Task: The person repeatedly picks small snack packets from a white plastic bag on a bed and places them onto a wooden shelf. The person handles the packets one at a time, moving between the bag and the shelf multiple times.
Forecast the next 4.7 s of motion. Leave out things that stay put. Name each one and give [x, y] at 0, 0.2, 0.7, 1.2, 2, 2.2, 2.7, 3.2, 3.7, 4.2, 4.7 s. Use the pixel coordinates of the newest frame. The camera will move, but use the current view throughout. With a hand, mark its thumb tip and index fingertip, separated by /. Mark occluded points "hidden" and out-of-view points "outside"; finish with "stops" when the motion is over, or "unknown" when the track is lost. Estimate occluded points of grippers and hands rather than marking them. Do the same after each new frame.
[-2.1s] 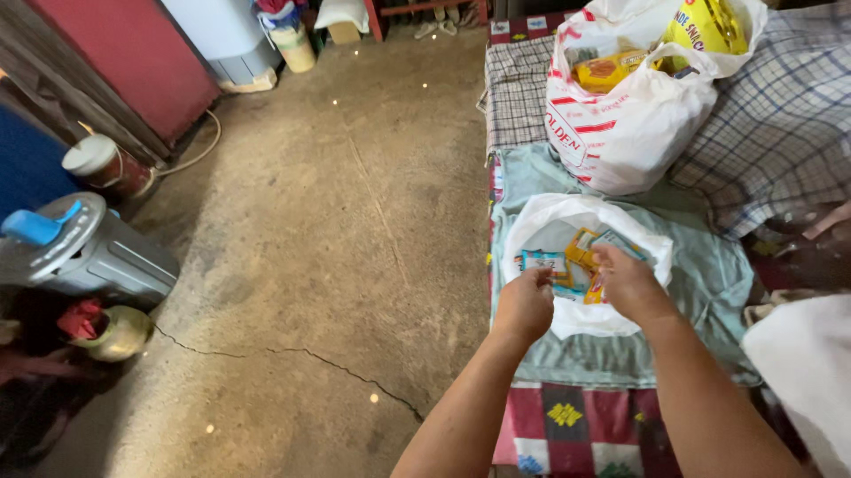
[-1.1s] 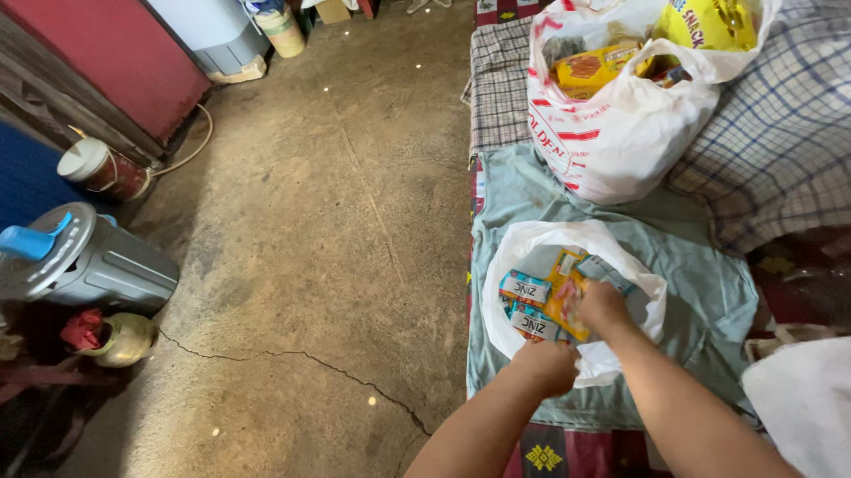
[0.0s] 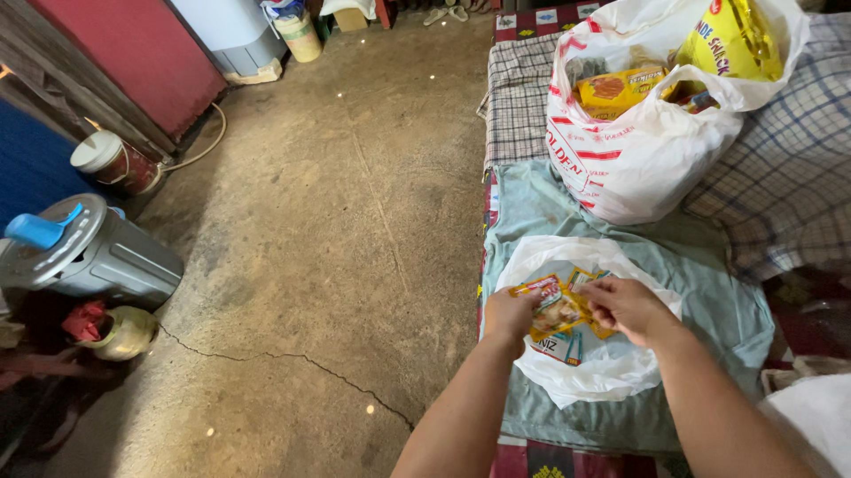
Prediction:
yellow Masako seasoning packets: [552, 307] [547, 319] [540, 319] [537, 313] [545, 306] [550, 303] [546, 294] [564, 315] [571, 303] [561, 278] [568, 299]
left hand: [541, 292]/[539, 293] [534, 310]/[536, 303] [527, 314]/[527, 305] [524, 309]/[522, 297] [530, 305]/[527, 294] [531, 303]/[531, 291] [534, 296]/[535, 283] [549, 306]/[547, 295] [557, 276]/[559, 285] [558, 289]/[559, 285] [561, 298]/[561, 301]
right hand: [587, 291]/[584, 300] [595, 294]/[592, 282] [587, 303]/[581, 294] [576, 313]/[580, 305] [564, 299]/[562, 294] [576, 288]/[587, 273] [580, 312]/[576, 294] [564, 286]/[548, 292] [581, 271]/[569, 276] [576, 278]/[569, 283] [584, 271]/[567, 275]

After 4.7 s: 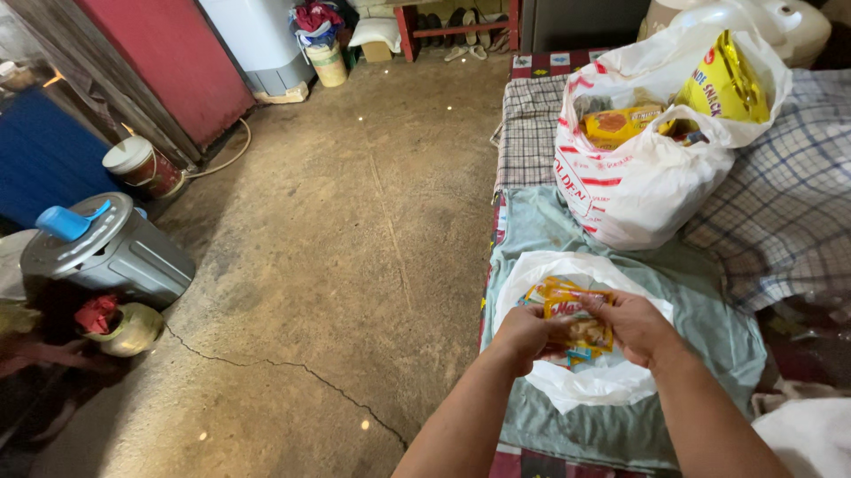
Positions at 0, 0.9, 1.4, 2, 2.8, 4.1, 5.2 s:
yellow Masako seasoning packets: [574, 319] [562, 317] [561, 310] [529, 306] [424, 333] outside hidden
left hand: [568, 317]/[568, 320] [553, 300]/[551, 300] [556, 294]/[558, 293] [495, 294]/[514, 298] [417, 341]/[415, 326] outside unknown
right hand: [591, 293]/[574, 296] [573, 323]/[564, 313] [574, 284]/[564, 288] [547, 293]/[535, 290] [432, 304]/[428, 313] outside unknown

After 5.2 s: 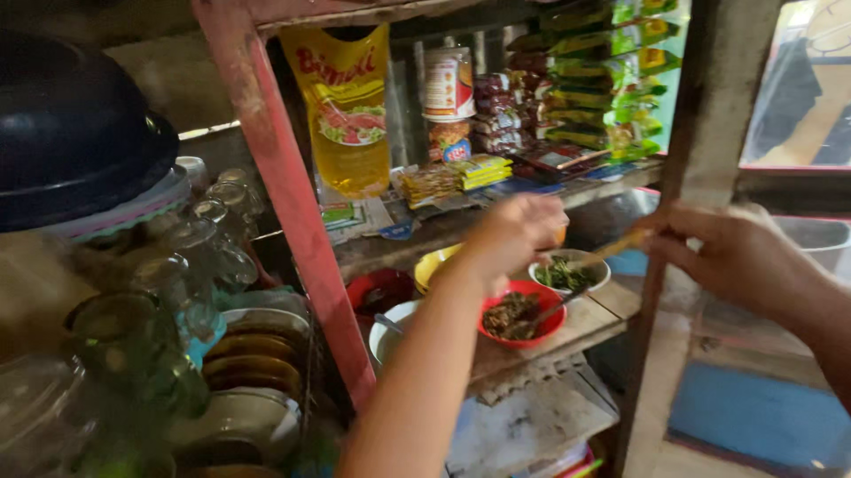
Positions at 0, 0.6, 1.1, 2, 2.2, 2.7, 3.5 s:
yellow Masako seasoning packets: [612, 248] [440, 139] [445, 179] [444, 187] stops
left hand: [565, 219]/[562, 208] [417, 149]/[417, 151] [420, 164]/[418, 167] [421, 183]/[418, 179] [429, 161]/[426, 161] [529, 144]/[539, 134] outside
right hand: [645, 248]/[642, 228] [451, 137]/[445, 127] [455, 180]/[426, 168] [444, 177]/[436, 177] [458, 173]/[442, 169] [531, 171]/[529, 161] outside

